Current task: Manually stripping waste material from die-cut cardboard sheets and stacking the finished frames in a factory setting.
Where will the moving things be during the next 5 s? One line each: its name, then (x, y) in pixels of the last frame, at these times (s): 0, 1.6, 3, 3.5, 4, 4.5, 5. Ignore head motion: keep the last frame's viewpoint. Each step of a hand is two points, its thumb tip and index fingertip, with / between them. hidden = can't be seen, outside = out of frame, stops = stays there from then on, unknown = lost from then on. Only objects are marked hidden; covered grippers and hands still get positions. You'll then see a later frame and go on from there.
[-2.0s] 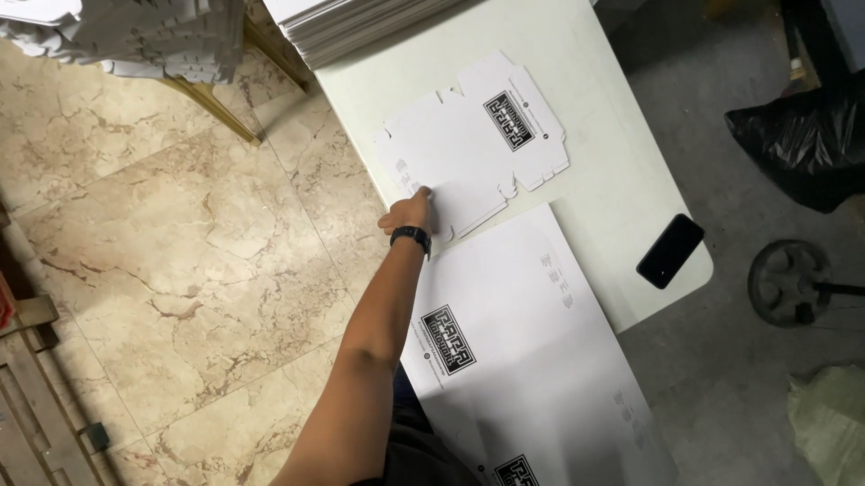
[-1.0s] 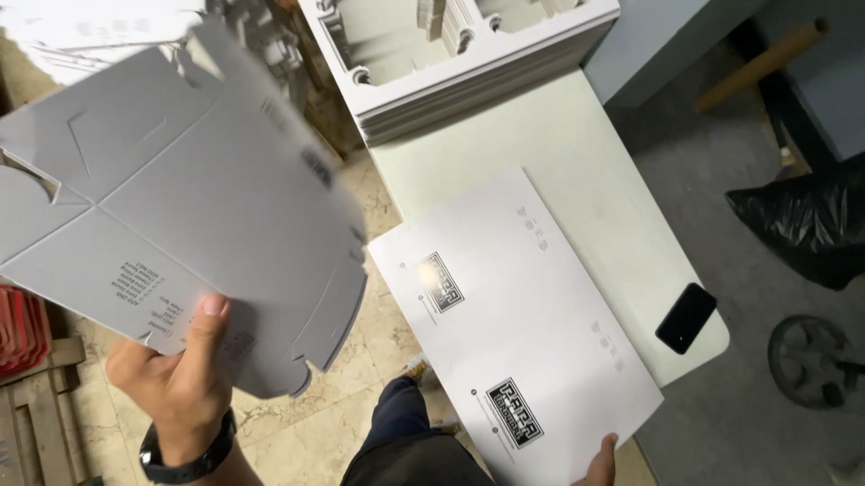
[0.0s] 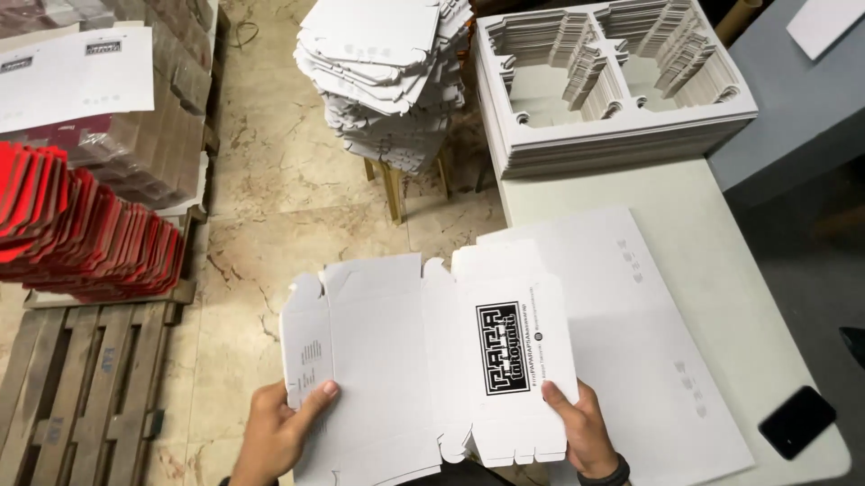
bunch of white cardboard sheets with two logos: (624, 351) (624, 351) (550, 360) (584, 333) (601, 280) (612, 290) (599, 308)
left hand: (328, 388)/(330, 399) (539, 238)/(525, 243) (509, 288)/(494, 298) (478, 299)/(466, 306) (529, 360)/(510, 367) (560, 225)/(550, 234) (554, 201)/(542, 183)
right hand: (546, 382)/(533, 363) (519, 438)/(495, 433) (528, 440)/(514, 455) (615, 409)/(606, 431) (721, 322)/(726, 325) (553, 443)/(558, 470) (491, 461)/(545, 452)

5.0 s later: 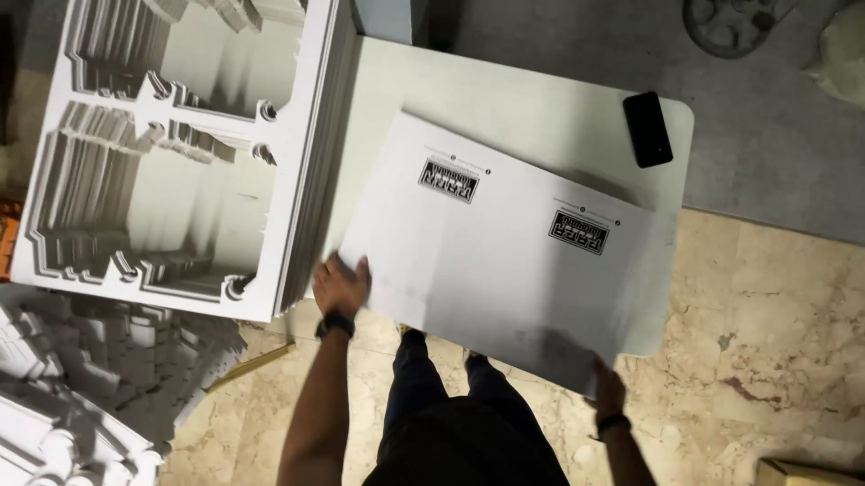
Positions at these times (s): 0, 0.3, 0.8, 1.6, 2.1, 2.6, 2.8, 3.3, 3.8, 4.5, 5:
bunch of white cardboard sheets with two logos: (493, 250) (484, 244) (470, 234) (462, 244) (469, 241) (466, 236) (465, 237) (469, 246) (484, 259) (532, 256) (637, 337)
left hand: (363, 260)/(331, 253) (359, 292)/(333, 286) (356, 293)/(318, 279) (352, 297)/(312, 288) (435, 318)/(402, 336) (452, 331)/(445, 332) (454, 325)/(450, 329) (459, 333)/(444, 326) (484, 331)/(486, 336) (466, 363)/(463, 362) (430, 346)/(406, 309)
right hand: (583, 397)/(594, 349) (602, 316)/(621, 324) (585, 331)/(593, 323) (629, 139)/(663, 123) (637, 149)/(688, 133) (593, 330)/(605, 311) (598, 324)/(610, 312) (601, 333)/(613, 308) (634, 314)/(639, 295) (653, 294)/(660, 270) (848, 359)/outside

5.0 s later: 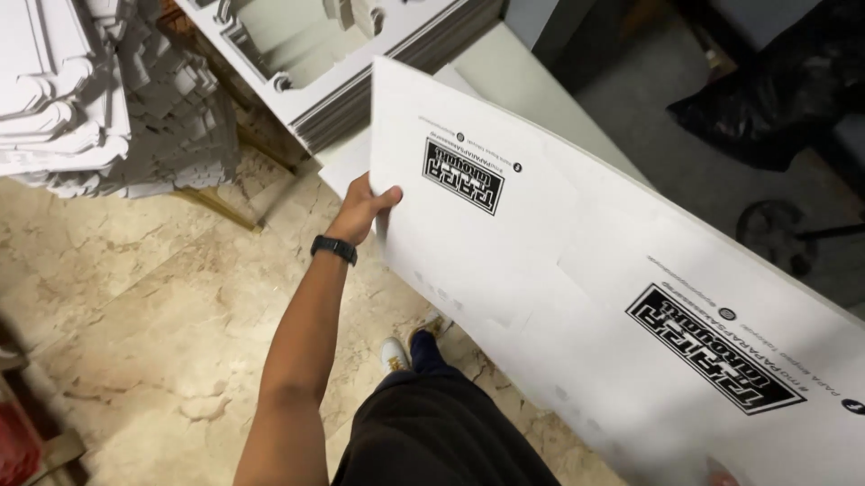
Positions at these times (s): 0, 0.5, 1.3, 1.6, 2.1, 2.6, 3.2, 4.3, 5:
bunch of white cardboard sheets with two logos: (554, 304) (518, 253) (460, 224) (461, 219) (457, 209) (462, 219) (464, 211) (473, 206) (465, 208)
left hand: (403, 191)/(402, 169) (384, 191)/(371, 157) (449, 298)/(430, 301) (448, 298)/(433, 306) (450, 276)/(428, 289) (455, 289)/(433, 298) (507, 338)/(534, 316) (494, 329)/(553, 312) (498, 335)/(546, 308)
right hand: (699, 417)/(742, 418) (628, 349)/(640, 338) (541, 305)/(555, 313) (523, 296)/(550, 273) (452, 298)/(478, 240) (454, 290)/(479, 237) (506, 369)/(487, 357) (507, 343)/(495, 353) (525, 339)/(518, 349)

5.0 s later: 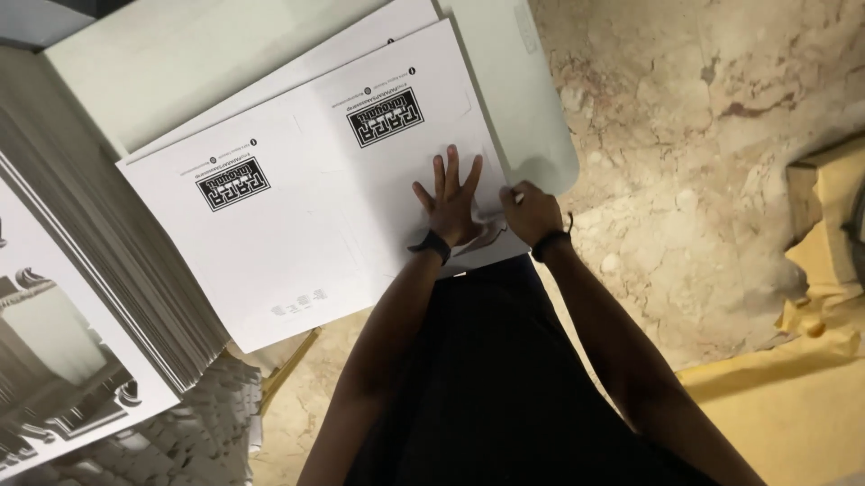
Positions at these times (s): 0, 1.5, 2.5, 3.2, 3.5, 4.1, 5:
bunch of white cardboard sheets with two logos: (328, 196) (328, 190) (327, 192) (327, 190) (326, 189) (326, 188) (299, 178)
left hand: (484, 226)/(477, 157) (473, 132)/(387, 90) (476, 162)/(418, 94) (467, 152)/(415, 91) (469, 155)/(414, 91) (432, 94)/(369, 43) (402, 76)/(336, 50)
right hand: (502, 191)/(510, 194) (484, 131)/(492, 129) (487, 118)/(480, 135) (473, 110)/(472, 124) (477, 113)/(478, 126) (438, 28)/(463, 35) (363, 61)/(382, 56)

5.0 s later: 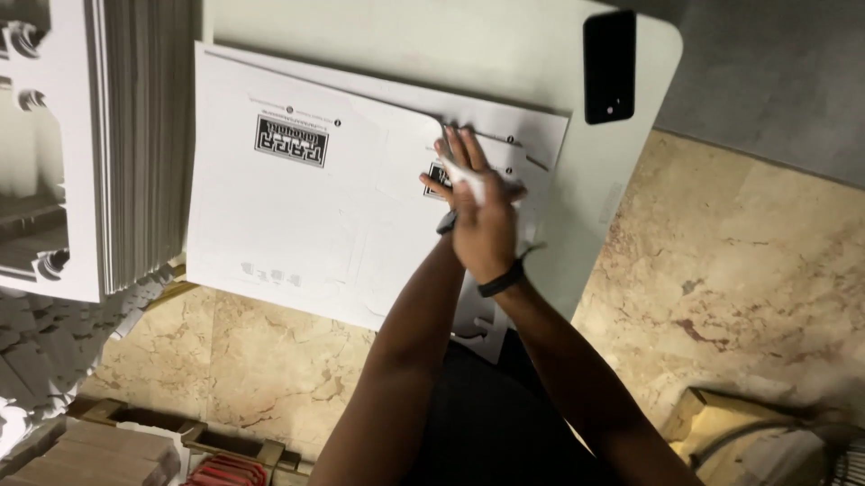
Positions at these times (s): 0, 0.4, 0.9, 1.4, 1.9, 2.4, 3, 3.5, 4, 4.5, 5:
bunch of white cardboard sheets with two logos: (362, 203) (364, 207) (382, 209) (379, 225) (369, 212) (389, 211) (392, 208) (361, 217) (362, 223) (363, 227) (364, 215)
left hand: (498, 177)/(467, 126) (440, 145)/(425, 98) (418, 141)/(427, 119) (392, 167)/(390, 173) (400, 150)/(387, 136) (231, 155)/(182, 143) (238, 188)/(200, 172) (202, 204)/(188, 240) (210, 237)/(180, 278) (218, 242)/(185, 285) (191, 197)/(184, 217)
right hand: (490, 179)/(503, 173) (496, 202)/(495, 196) (458, 184)/(460, 193) (412, 167)/(406, 180) (379, 207)/(389, 226) (379, 206)/(390, 223) (376, 221)/(389, 234) (372, 226)/(386, 241) (366, 247)/(379, 263) (375, 233)/(379, 250) (366, 220)/(377, 244)

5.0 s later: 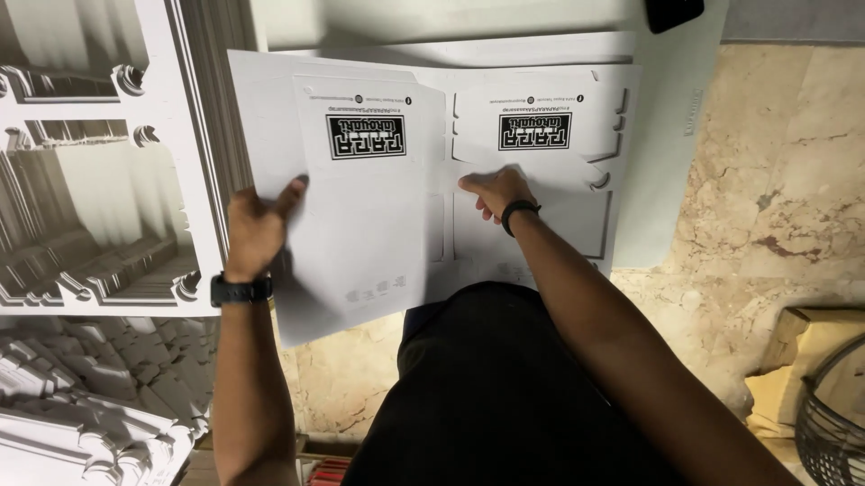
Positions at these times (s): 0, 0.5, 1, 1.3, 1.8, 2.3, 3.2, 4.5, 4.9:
left hand: (302, 192)/(298, 214) (340, 191)/(320, 241) (414, 287)/(392, 301) (417, 276)/(418, 283) (473, 268)/(446, 272) (486, 269)/(467, 277) (440, 279)/(460, 307) (469, 98)/(466, 32) (463, 104)/(448, 104)
right hand: (459, 181)/(473, 203) (463, 178)/(476, 200) (467, 192)/(480, 211) (467, 256)/(492, 264) (473, 261)/(496, 270) (469, 282)/(495, 277) (483, 265)/(498, 268) (462, 118)/(466, 134) (475, 141)/(479, 163)

